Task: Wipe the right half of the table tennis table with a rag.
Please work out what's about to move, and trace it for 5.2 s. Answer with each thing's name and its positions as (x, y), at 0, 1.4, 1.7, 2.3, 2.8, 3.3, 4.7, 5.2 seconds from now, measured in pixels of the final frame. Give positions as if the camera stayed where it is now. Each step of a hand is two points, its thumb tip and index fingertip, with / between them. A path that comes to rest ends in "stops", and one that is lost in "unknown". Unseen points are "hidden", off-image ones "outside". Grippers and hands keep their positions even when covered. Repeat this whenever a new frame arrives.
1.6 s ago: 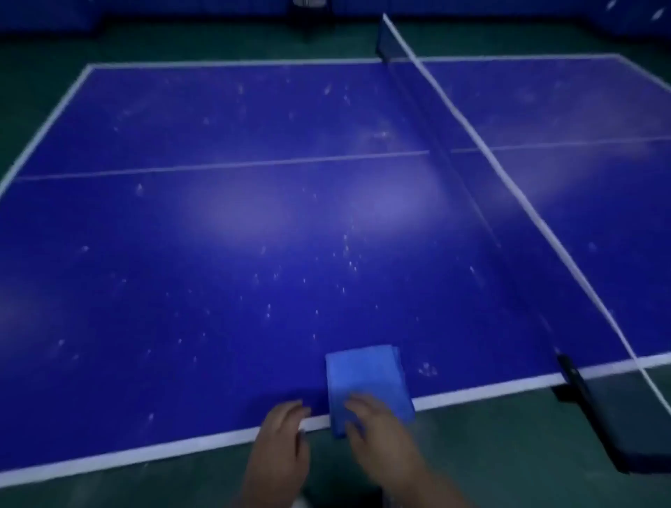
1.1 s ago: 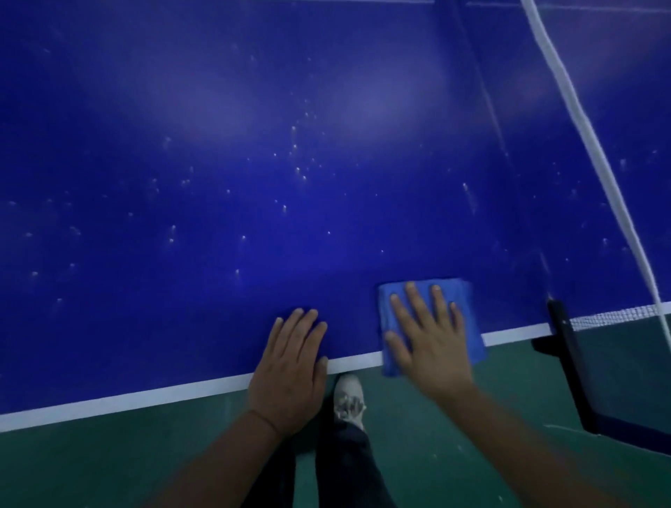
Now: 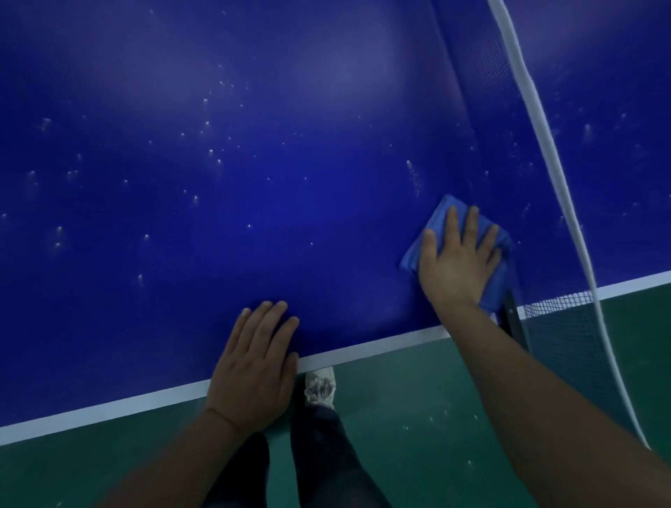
folded blue rag: (459, 252) (385, 209) (422, 207) (348, 260) (339, 186) (329, 157) (325, 122) (346, 135)
left hand: (292, 349)/(287, 317) (316, 340)/(309, 311) (312, 338)/(306, 314) (370, 266)/(356, 229) (365, 203)/(365, 164) (367, 173)/(363, 135) (362, 142)/(361, 109) (373, 163)/(387, 129)
right hand: (431, 231)/(456, 210) (347, 206)/(358, 173) (385, 203)/(394, 174) (436, 279)/(436, 255) (440, 246)/(438, 224) (434, 221)/(435, 207) (422, 190)/(426, 170) (411, 134)/(412, 117)

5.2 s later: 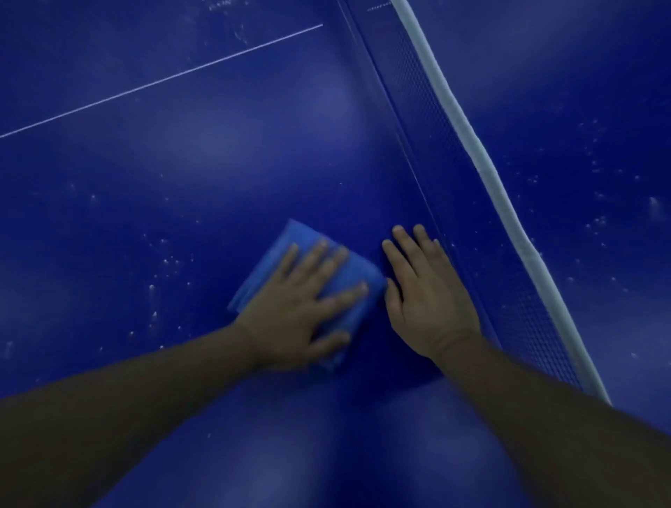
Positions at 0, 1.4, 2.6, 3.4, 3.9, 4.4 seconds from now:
folded blue rag: (307, 294) (270, 176) (238, 97) (297, 63) (248, 140) (181, 190)
left hand: (346, 323)/(359, 273) (311, 183)/(302, 143) (278, 103)/(273, 66) (339, 62)/(334, 33) (285, 154)/(290, 121) (222, 201)/(221, 166)
right hand: (389, 275)/(392, 242) (390, 276)/(392, 244) (342, 169)/(351, 143) (343, 171)/(351, 145) (342, 170)/(351, 143) (338, 167)/(351, 140)

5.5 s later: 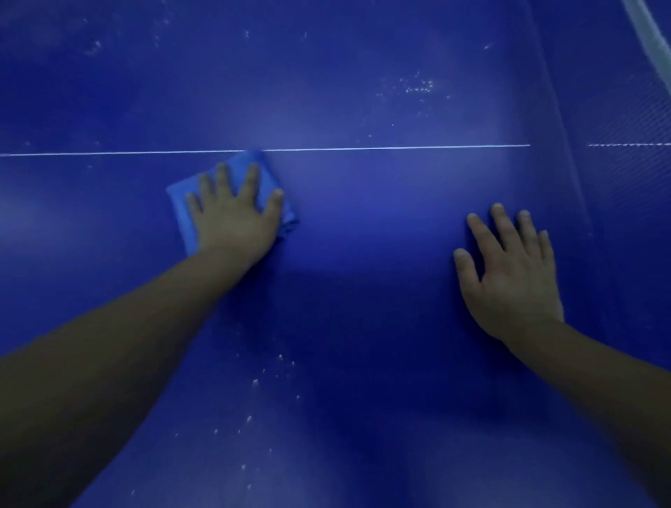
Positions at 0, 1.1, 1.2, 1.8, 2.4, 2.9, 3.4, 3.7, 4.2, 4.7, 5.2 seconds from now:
folded blue rag: (232, 202) (235, 411) (187, 354) (236, 454) outside outside outside outside outside outside outside
left hand: (276, 194)/(249, 168) (284, 441)/(292, 378) (240, 357)/(226, 302) (290, 477)/(288, 408) outside/(232, 458) outside/(219, 501) outside outside outside outside outside
right hand: (464, 251)/(478, 217) (463, 253)/(478, 219) (457, 262)/(472, 230) (399, 386)/(409, 334) (398, 393)/(410, 340) outside outside outside outside outside outside

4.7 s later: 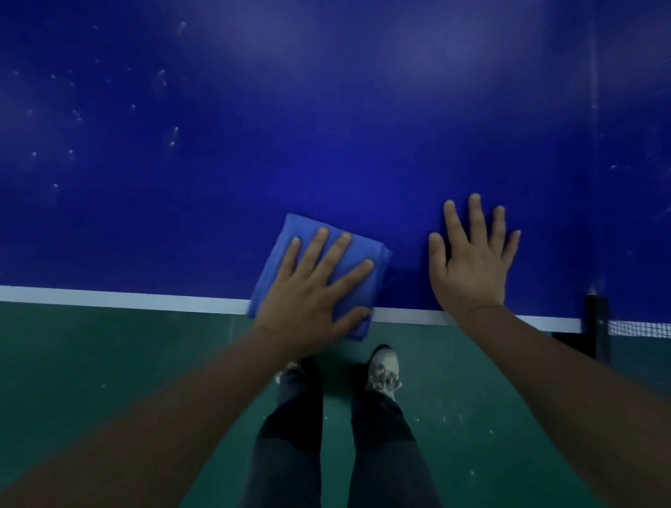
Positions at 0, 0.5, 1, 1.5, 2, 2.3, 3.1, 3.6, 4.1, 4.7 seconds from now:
folded blue rag: (320, 278) (209, 242) (140, 180) (115, 87) (141, 74) (138, 91) (166, 70) outside outside outside
left hand: (361, 308)/(363, 259) (257, 249)/(245, 207) (189, 190)/(180, 145) (163, 84)/(147, 49) (190, 77)/(177, 39) (186, 103)/(182, 65) (186, 103)/(213, 69) (195, 27)/outside outside outside
right hand: (438, 233)/(454, 204) (336, 237)/(338, 201) (271, 123)/(277, 91) (271, 124)/(277, 93) (269, 123)/(276, 95) (270, 123)/(278, 92) (258, 49)/(288, 33) (260, 51)/(289, 36) (261, 54)/(289, 39) (262, 58)/(289, 40)

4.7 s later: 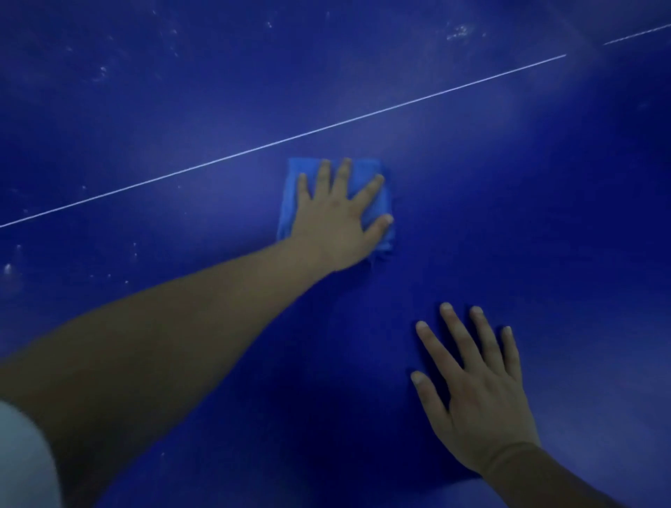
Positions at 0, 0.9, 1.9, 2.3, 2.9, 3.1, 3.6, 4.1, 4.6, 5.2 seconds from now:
folded blue rag: (337, 206) (235, 253) (136, 326) (153, 443) outside outside outside outside outside outside
left hand: (383, 215)/(368, 177) (283, 265)/(274, 223) (193, 326)/(175, 281) (214, 446)/(201, 381) outside/(168, 449) outside outside/(84, 507) outside outside outside
right hand: (419, 372)/(425, 324) (420, 371)/(426, 324) (420, 369)/(426, 320) (419, 370)/(427, 318) (420, 373)/(426, 320) (418, 372)/(425, 319) outside/(284, 474) outside/(281, 476) outside/(279, 476) outside/(278, 479)

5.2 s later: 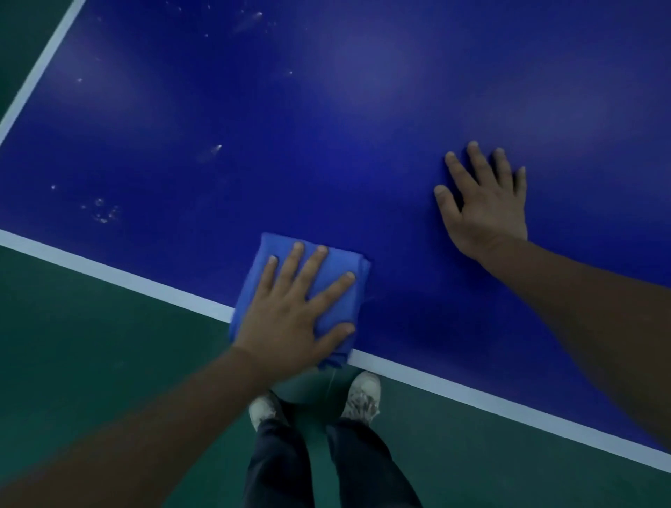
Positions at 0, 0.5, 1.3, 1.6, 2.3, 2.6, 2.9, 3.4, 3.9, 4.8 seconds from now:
folded blue rag: (301, 299) (315, 300) (295, 266) (256, 125) (297, 86) (306, 74) outside outside outside (332, 32)
left hand: (345, 319)/(341, 270) (359, 312)/(352, 265) (339, 293)/(347, 245) (299, 137)/(295, 97) (333, 109)/(340, 80) (330, 110)/(354, 79) outside outside outside (362, 58)/(376, 31)
right hand: (442, 186)/(455, 154) (441, 186)/(455, 155) (443, 186)/(454, 156) (444, 185)/(454, 157) (414, 67)/(431, 53) (420, 49)/(441, 34) (419, 49)/(439, 38) (418, 54)/(436, 47) (417, 56)/(438, 47) (418, 48)/(439, 36)

